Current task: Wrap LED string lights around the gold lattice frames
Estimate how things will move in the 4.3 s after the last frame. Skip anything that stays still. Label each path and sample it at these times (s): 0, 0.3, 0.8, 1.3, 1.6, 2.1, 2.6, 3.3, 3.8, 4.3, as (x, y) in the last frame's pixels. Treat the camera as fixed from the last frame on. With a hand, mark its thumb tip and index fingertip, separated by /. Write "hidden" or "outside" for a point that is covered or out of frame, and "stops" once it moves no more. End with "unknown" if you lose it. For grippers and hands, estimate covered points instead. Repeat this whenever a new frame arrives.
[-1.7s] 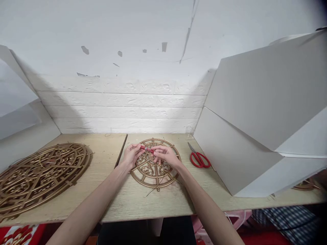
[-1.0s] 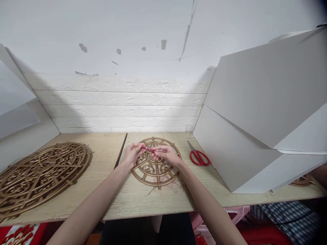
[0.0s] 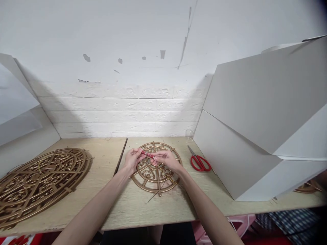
small red tube-shaped piece: (148, 154) (148, 154) (147, 152) (144, 150) (147, 151) (146, 149) (143, 149) (143, 149) (145, 149) (145, 150)
left hand: (143, 148)/(140, 151) (143, 148)/(140, 151) (142, 148)/(139, 150) (137, 147)/(135, 148) stops
right hand: (155, 158)/(150, 154) (154, 159)/(150, 156) (155, 157)/(151, 153) (161, 152)/(158, 151) (152, 163)/(151, 160) (154, 162)/(151, 162) (155, 154)/(155, 155) (158, 149)/(156, 149) (155, 152)/(154, 154) (154, 153)/(155, 156)

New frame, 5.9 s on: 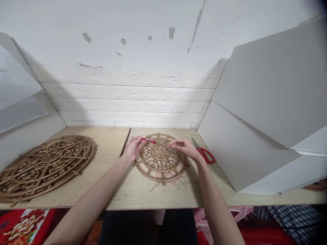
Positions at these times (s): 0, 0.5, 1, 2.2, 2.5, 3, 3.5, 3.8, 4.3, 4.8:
thin gold string: (161, 181) (161, 181) (164, 158) (174, 131) (181, 130) (186, 134) (184, 136) stops
right hand: (170, 146)/(168, 146) (171, 158)/(163, 159) (163, 157)/(163, 156) (172, 136)/(171, 136) (178, 133)/(178, 132) (185, 131)/(187, 130) (194, 129)/(195, 129) stops

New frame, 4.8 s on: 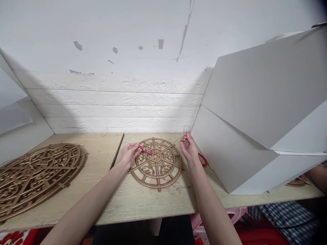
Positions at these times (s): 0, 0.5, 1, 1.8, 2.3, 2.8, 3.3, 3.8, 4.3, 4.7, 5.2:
thin gold string: (175, 142) (167, 148) (155, 160) (157, 160) (158, 160) (161, 159) (175, 148) (172, 151) (170, 185) (170, 185) (172, 181)
right hand: (186, 133)/(189, 133) (171, 137)/(172, 137) (152, 151)/(152, 154) (152, 151)/(153, 155) (152, 152)/(153, 156) (155, 149)/(155, 152) (180, 136)/(179, 133) (176, 139)/(175, 134) (178, 141)/(177, 137) (164, 157)/(165, 158) (166, 165)/(167, 164)

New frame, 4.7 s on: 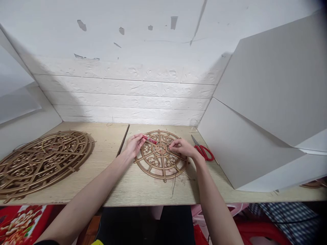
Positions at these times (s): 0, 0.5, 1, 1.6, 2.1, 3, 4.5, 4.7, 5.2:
thin gold string: (175, 177) (177, 173) (174, 146) (181, 136) (186, 143) (179, 159) (162, 164) (161, 167) (163, 169)
right hand: (169, 149)/(170, 150) (171, 158)/(172, 156) (176, 140)/(174, 141) (191, 130)/(189, 128) (197, 140)/(195, 138) (185, 162)/(184, 160) (161, 140)/(160, 139) (159, 140)/(159, 140) (157, 143)/(158, 144)

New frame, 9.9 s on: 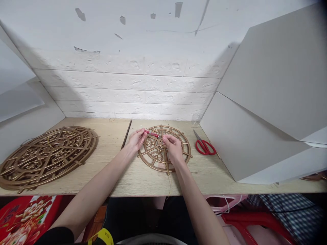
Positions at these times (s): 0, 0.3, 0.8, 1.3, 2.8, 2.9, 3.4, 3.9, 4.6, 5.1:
thin gold string: (168, 163) (167, 163) (168, 163) (168, 164) (168, 166) (169, 166) (175, 169) (174, 175) stops
right hand: (163, 137)/(163, 136) (161, 137)/(161, 135) (161, 137)/(161, 136) (160, 139)/(161, 138) (157, 142)/(158, 142) (158, 141)/(158, 142) (192, 132)/(186, 132) (192, 132)/(193, 129) (171, 146)/(165, 143) (178, 149)/(170, 147)

